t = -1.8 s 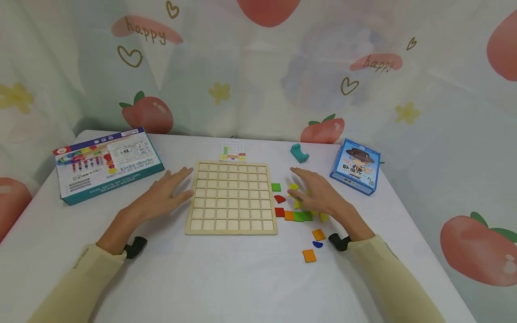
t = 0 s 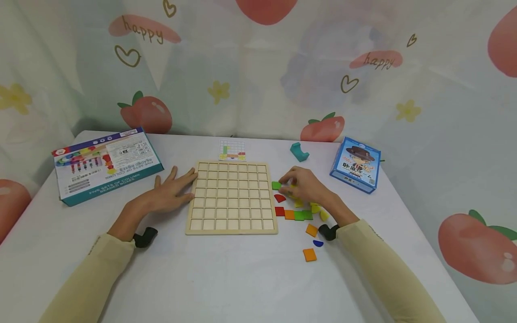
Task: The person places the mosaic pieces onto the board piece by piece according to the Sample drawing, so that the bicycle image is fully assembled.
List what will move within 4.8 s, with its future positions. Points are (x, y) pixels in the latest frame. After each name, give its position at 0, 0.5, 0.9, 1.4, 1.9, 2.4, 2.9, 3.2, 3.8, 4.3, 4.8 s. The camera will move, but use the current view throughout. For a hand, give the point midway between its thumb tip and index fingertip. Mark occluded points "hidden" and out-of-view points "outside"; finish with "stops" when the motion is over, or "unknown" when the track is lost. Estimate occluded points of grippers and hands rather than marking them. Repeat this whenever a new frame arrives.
green square mosaic tile: (276, 186) (272, 181) (265, 179) (256, 177) (242, 177) (233, 178) (224, 179) (220, 182) (215, 182) (212, 183) (211, 183)
right hand: (288, 187) (286, 183) (278, 182) (268, 180) (255, 181) (244, 180) (236, 182) (232, 184) (226, 181) stops

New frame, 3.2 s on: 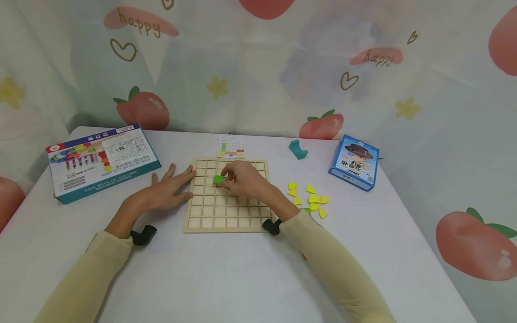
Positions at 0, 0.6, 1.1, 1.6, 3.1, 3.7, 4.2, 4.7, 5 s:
right hand: (231, 181) (225, 179) (222, 181) (222, 182) (229, 178) (243, 176) (263, 181) (284, 194) (297, 203)

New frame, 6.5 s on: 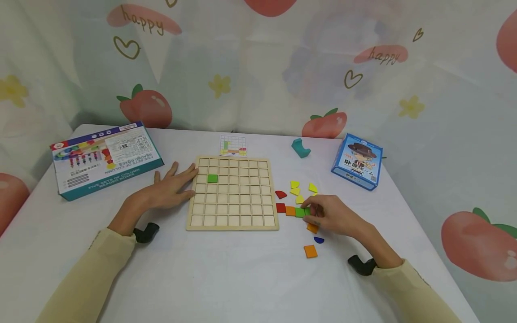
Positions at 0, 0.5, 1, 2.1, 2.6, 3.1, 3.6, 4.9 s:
green square mosaic tile: (300, 211) (300, 211) (299, 209) (269, 195) (255, 193) (243, 191) (234, 189) (214, 188)

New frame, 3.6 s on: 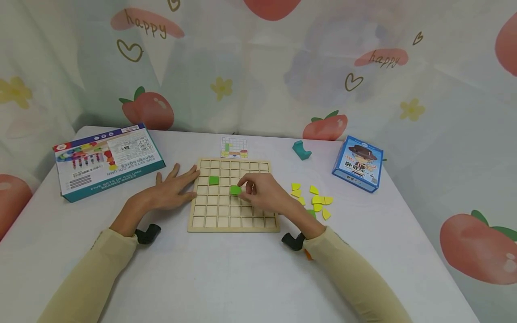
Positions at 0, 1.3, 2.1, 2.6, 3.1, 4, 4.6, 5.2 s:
green square mosaic tile: (235, 190) (215, 189) stops
right hand: (248, 192) (228, 190) (225, 190) (225, 190) (225, 191) (245, 186) (267, 180) (291, 177)

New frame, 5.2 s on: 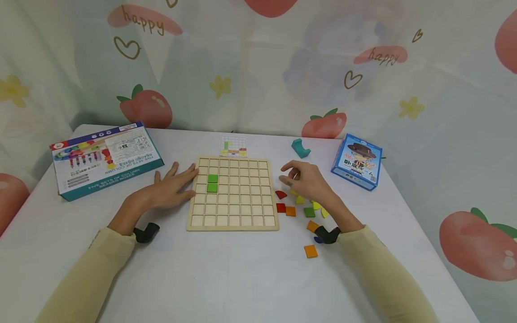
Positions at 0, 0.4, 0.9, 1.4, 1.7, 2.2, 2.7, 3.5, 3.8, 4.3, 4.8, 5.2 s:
right hand: (290, 175) (301, 177) (308, 188) (307, 192) (307, 193) (305, 193) (303, 195) (304, 195) (303, 196) (301, 195) stops

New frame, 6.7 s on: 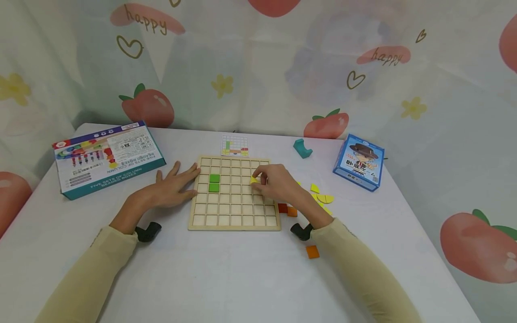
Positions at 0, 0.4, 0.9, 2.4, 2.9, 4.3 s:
yellow triangle mosaic tile: (254, 180) (244, 179) (232, 178) (224, 178) stops
right hand: (262, 183) (252, 181) (241, 180) (232, 180) (234, 181) (269, 187)

